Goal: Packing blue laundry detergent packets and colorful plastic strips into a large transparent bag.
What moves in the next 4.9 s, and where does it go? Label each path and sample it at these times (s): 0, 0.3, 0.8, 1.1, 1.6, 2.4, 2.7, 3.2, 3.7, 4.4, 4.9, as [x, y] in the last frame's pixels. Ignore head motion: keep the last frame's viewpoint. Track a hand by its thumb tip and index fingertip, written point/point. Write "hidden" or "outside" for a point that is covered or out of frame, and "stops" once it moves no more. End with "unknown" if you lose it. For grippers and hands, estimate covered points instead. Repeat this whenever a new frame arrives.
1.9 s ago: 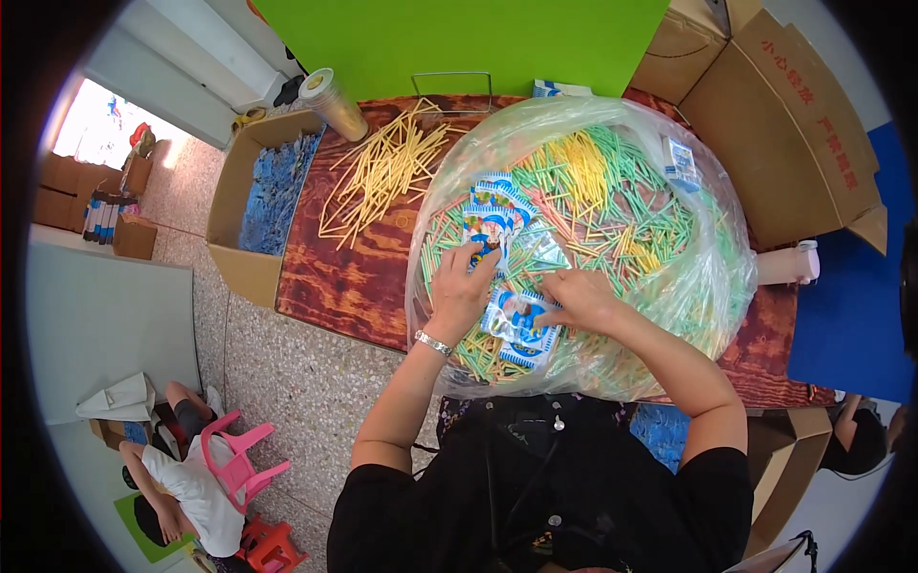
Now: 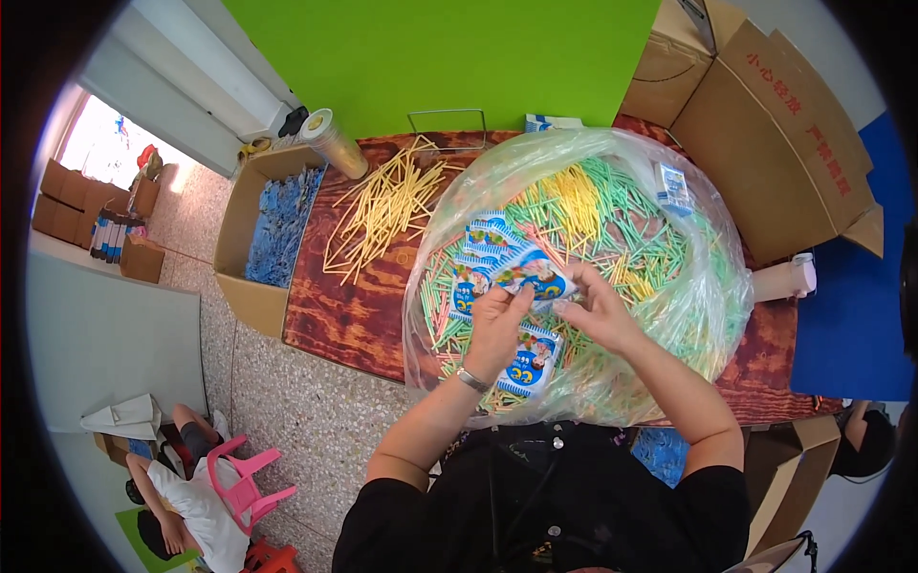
blue and white packet: [534, 278] [551, 304] [539, 291] [535, 290] [539, 287] [538, 290] [534, 283] [528, 290] [524, 289] [478, 291] [465, 292]
blue and white packet: [528, 361] [528, 361] [528, 361] [528, 361] [528, 361] [528, 361] [528, 361] [528, 361] [528, 361] [530, 354] [535, 327]
bunch of colorful plastic strips: hidden hidden hidden [573, 189] [601, 193] [627, 240] [594, 250] [566, 284] [521, 285] hidden hidden
left hand: [533, 293]/[539, 288] [546, 312]/[535, 321] [544, 311]/[514, 315] [540, 311]/[515, 315] [544, 308]/[519, 312] [539, 304]/[518, 304] [531, 298]/[512, 292] [521, 297]/[515, 291] [521, 300]/[510, 286] [470, 292]/[460, 279] [535, 343]/[530, 332]
right hand: [555, 307]/[556, 279] [551, 300]/[554, 289] [575, 187]/[588, 186] [563, 193]/[578, 191] [605, 205]/[611, 209] [638, 247]/[643, 244] [605, 265]/[606, 260] [586, 295]/[592, 289] [560, 303]/[542, 256] [540, 340]/[554, 325] [548, 326]/[546, 312]

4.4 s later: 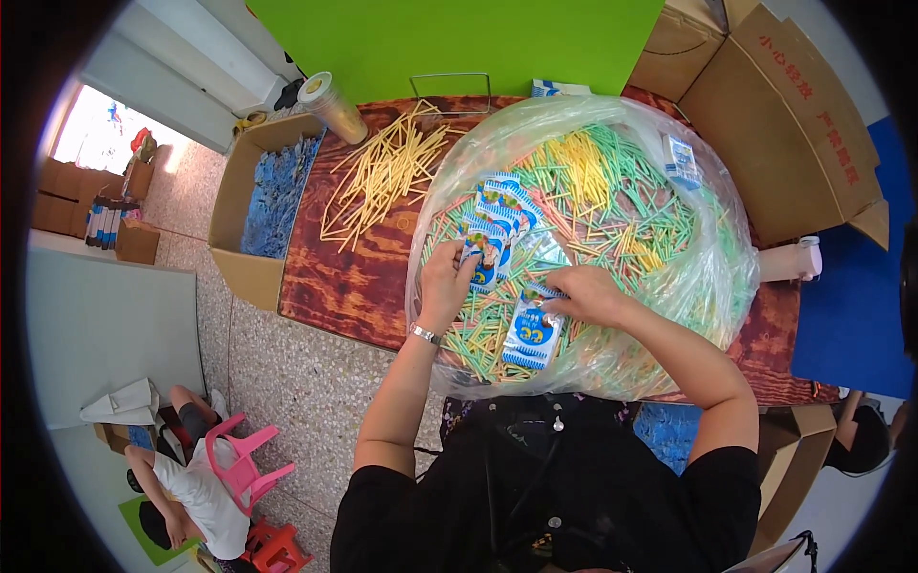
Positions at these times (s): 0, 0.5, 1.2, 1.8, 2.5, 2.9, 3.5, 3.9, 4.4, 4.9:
blue and white packet: [535, 324] [546, 295] [530, 264] [534, 265] [527, 273] [523, 274] [522, 271] [520, 274] [529, 259] [534, 263]
bunch of colorful plastic strips: hidden hidden [581, 166] [620, 164] [616, 191] [596, 209] [633, 193] [636, 202] [576, 238] [557, 258]
left hand: [475, 259]/[464, 245] [543, 312]/[537, 301] [533, 284]/[513, 292] [541, 285]/[517, 294] [525, 292]/[523, 285] [520, 292]/[518, 284] [524, 287]/[518, 285] [524, 291]/[508, 291] [528, 272]/[510, 270] [521, 271]/[520, 259]
right hand: [547, 310]/[560, 295] [557, 294]/[555, 280] [578, 170]/[587, 163] [615, 160]/[609, 165] [626, 201]/[624, 200] [603, 220]/[602, 215] [644, 203]/[643, 197] [644, 216]/[652, 213] [585, 251]/[594, 234] [575, 266]/[583, 255]

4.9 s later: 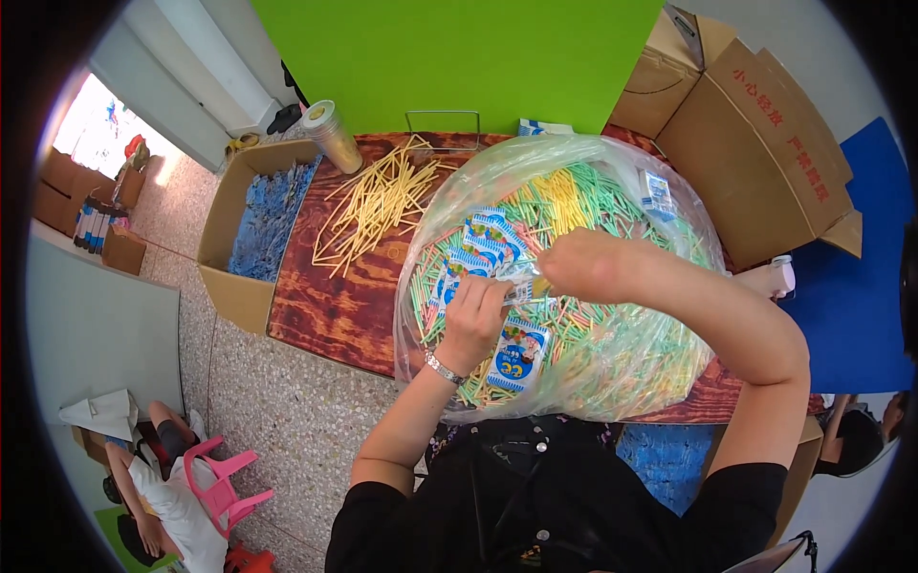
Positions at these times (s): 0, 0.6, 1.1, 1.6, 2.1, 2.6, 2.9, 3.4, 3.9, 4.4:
blue and white packet: [521, 288] [505, 282] [461, 291] stops
blue and white packet: [518, 354] [518, 354] [518, 354] [536, 337] [536, 303] [526, 295] [525, 295] [523, 292] [521, 297] [518, 289]
bunch of colorful plastic strips: [541, 285] [506, 279] hidden hidden hidden hidden hidden hidden hidden hidden
bunch of colorful plastic strips: hidden hidden hidden hidden hidden [571, 214] [583, 211] [603, 211] [605, 246] [608, 245]
left hand: [507, 298]/[506, 286] [489, 289]/[495, 278] [458, 314]/[438, 288] [494, 323]/[478, 287] [536, 319]/[522, 323] [521, 311]/[501, 317] [520, 312]/[501, 316] [520, 315]/[502, 321] [517, 313]/[503, 315] [522, 308]/[505, 305]
right hand: [558, 292]/[565, 282] [535, 287]/[515, 261] [502, 313]/[514, 292] [542, 328]/[541, 315] [551, 297]/[548, 286] [571, 222]/[579, 217] [578, 213]/[589, 215] [606, 221]/[612, 221] [611, 251]/[612, 248] [615, 247]/[618, 247]

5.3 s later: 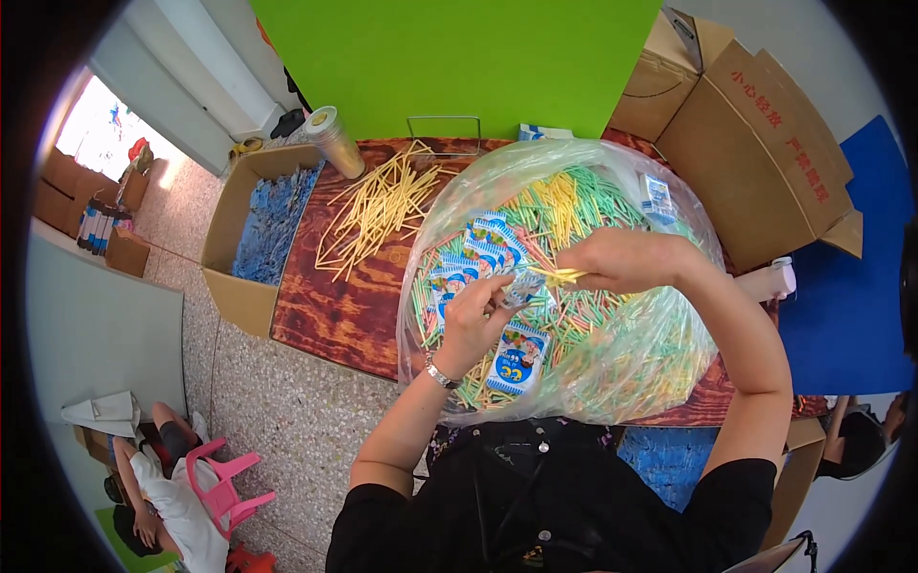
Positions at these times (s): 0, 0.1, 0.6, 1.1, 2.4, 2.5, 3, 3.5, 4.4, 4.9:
blue and white packet: [522, 289] [529, 299] [546, 305] [529, 294] [463, 317] [456, 312] [446, 302] stops
blue and white packet: [516, 358] [516, 358] [516, 358] [516, 358] [516, 358] [516, 358] [523, 353] [536, 324] [528, 296] [525, 300]
bunch of colorful plastic strips: hidden hidden hidden hidden hidden hidden hidden hidden [599, 214] [578, 218]
left hand: [511, 306]/[507, 283] [518, 310]/[512, 271] [546, 328]/[544, 273] [530, 310]/[523, 286] [458, 340]/[452, 305] [461, 345]/[465, 316] [462, 332]/[467, 309] [519, 341]/[521, 331] [523, 313]/[503, 316] [522, 318]/[501, 322]
right hand: [572, 294]/[573, 280] [573, 290]/[574, 277] [575, 282]/[568, 271] [575, 307]/[584, 286] [484, 318]/[482, 304] [476, 311]/[477, 297] [532, 340]/[541, 328] [538, 326]/[540, 314] [588, 216]/[600, 207] [572, 215]/[587, 209]

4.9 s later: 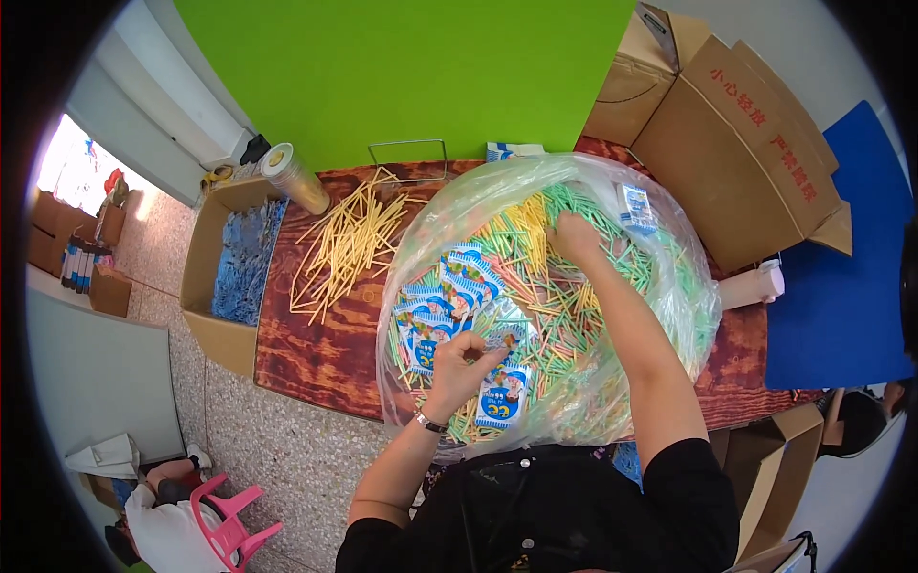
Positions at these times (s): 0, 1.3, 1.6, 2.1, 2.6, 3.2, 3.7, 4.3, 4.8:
bunch of colorful plastic strips: [555, 233] [592, 250] [601, 246] [587, 259] [597, 253] [518, 324] [503, 328] hidden hidden
left hand: [503, 351]/[483, 356] [499, 359]/[486, 360] [491, 359]/[483, 359] [495, 354]/[483, 353] [487, 345]/[481, 335] [503, 343]/[489, 333] [506, 348]/[493, 328] [497, 359]/[486, 340] [494, 354]/[482, 339]
right hand: [548, 231]/[564, 223] [599, 259]/[601, 256] [607, 251]/[607, 251] [598, 271]/[597, 266] [598, 261]/[598, 255] [535, 323]/[514, 303] [537, 328]/[505, 301] [561, 237]/[566, 233] [563, 245]/[563, 230]

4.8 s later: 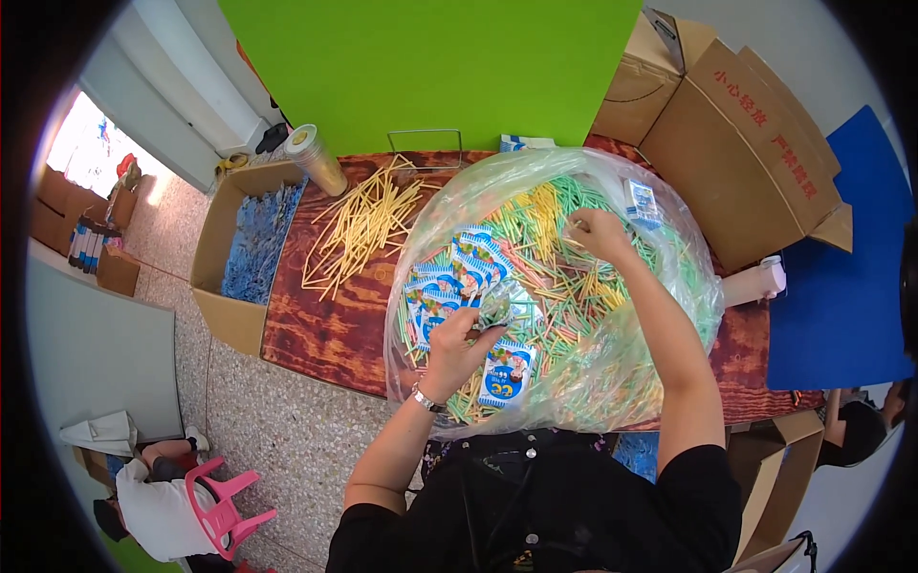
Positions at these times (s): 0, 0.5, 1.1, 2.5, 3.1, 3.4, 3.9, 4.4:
blue and white packet: [496, 314] [509, 317] [499, 326] [435, 326] stops
blue and white packet: [505, 375] [505, 375] [505, 375] [511, 360] [514, 319] [501, 319] stops
bunch of colorful plastic strips: hidden hidden hidden hidden hidden hidden [550, 242] [571, 237]
left hand: [501, 331]/[491, 315] [514, 335]/[506, 316] [505, 342]/[498, 322] [489, 358]/[485, 336] [516, 334]/[491, 338] [504, 332]/[480, 341] stops
right hand: [572, 235]/[572, 221] [537, 300]/[532, 253] [514, 324]/[506, 312] [534, 340]/[527, 332] [554, 257]/[557, 253] [537, 253]/[566, 235] [543, 248]/[564, 241] [574, 243]/[581, 246]

